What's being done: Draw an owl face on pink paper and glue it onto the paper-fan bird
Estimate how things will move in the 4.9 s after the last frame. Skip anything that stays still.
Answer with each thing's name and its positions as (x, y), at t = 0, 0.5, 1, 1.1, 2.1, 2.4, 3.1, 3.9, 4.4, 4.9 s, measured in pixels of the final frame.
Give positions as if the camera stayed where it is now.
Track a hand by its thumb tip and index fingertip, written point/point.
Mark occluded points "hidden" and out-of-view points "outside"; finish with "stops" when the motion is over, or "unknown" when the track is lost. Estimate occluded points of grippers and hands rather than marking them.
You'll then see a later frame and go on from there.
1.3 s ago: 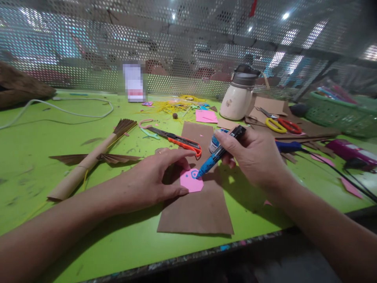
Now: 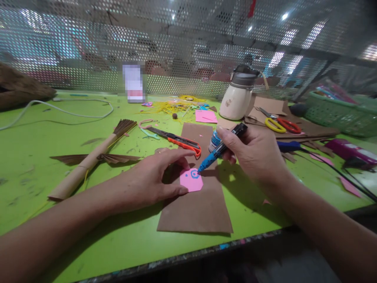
blue and black marker pen: (222, 148) (221, 150) (220, 152) (221, 150) (220, 151) (220, 148) (221, 149) (222, 147) (226, 145) (237, 130)
right hand: (216, 131)/(220, 148) (213, 134)/(218, 150) (212, 134)/(217, 152) (212, 133)/(217, 150) (214, 134)/(219, 151) (215, 132)/(221, 149) (214, 134)/(221, 152) (217, 132)/(222, 151) (224, 125)/(229, 144) (248, 104)/(239, 121)

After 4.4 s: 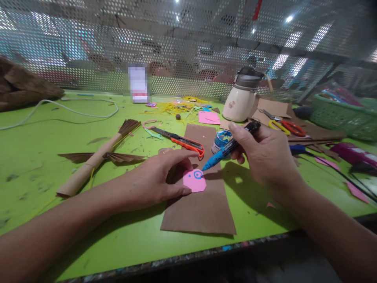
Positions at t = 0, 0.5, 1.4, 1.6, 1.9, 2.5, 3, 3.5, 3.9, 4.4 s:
blue and black marker pen: (230, 146) (241, 131) (226, 153) stops
right hand: (228, 127)/(233, 146) (253, 106)/(243, 123) (218, 142)/(223, 158) (215, 145)/(222, 159) (217, 144)/(223, 160) (217, 144)/(224, 159) (222, 138)/(229, 155) (219, 141)/(225, 156) (222, 139)/(229, 156) (219, 142)/(225, 158)

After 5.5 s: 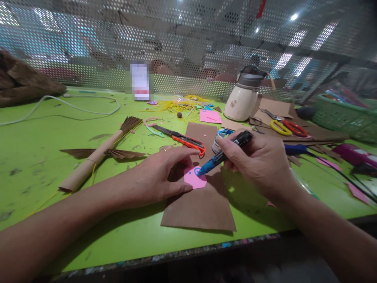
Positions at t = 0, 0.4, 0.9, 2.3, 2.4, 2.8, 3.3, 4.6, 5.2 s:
blue and black marker pen: (224, 153) (225, 152) (231, 148) (222, 150) (222, 150) (226, 149) (225, 150) stops
right hand: (218, 140)/(225, 159) (218, 140)/(224, 157) (225, 135)/(231, 151) (215, 141)/(221, 156) (216, 140)/(221, 154) (220, 137)/(224, 153) (217, 139)/(222, 155) stops

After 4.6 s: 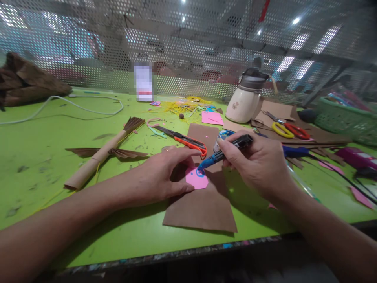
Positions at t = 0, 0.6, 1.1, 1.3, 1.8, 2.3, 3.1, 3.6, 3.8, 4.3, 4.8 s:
blue and black marker pen: (224, 152) (224, 152) (228, 151) (232, 151) (230, 152) (243, 144) (254, 127) (247, 128) (240, 129) (242, 120) (244, 133)
left hand: (192, 185)/(195, 168) (192, 186)/(197, 166) (192, 186)/(198, 162) (193, 186)/(200, 160) (192, 186)/(200, 158) (193, 185)/(201, 162) (189, 188)/(202, 158) (188, 189)/(201, 160) (188, 188)/(201, 162) (190, 188)/(202, 164) (193, 189)/(201, 160)
right hand: (219, 143)/(223, 156) (219, 143)/(223, 156) (222, 139)/(225, 152) (226, 137)/(229, 151) (223, 138)/(226, 152) (242, 123)/(241, 144) (261, 107)/(260, 130) (249, 113)/(249, 134) (232, 118)/(242, 137) (235, 104)/(247, 122) (252, 104)/(246, 137)

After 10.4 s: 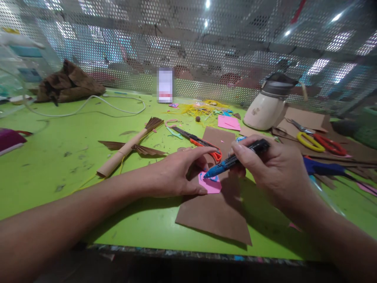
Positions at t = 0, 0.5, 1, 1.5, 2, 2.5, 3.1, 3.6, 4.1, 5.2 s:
left hand: (208, 191)/(219, 153) (207, 190)/(219, 154) (206, 190)/(219, 154) (208, 191)/(219, 157) (206, 192)/(219, 155) (206, 191)/(218, 155) (206, 192)/(219, 152) (207, 191)/(219, 154) (206, 183)/(215, 160) (191, 197)/(202, 197)

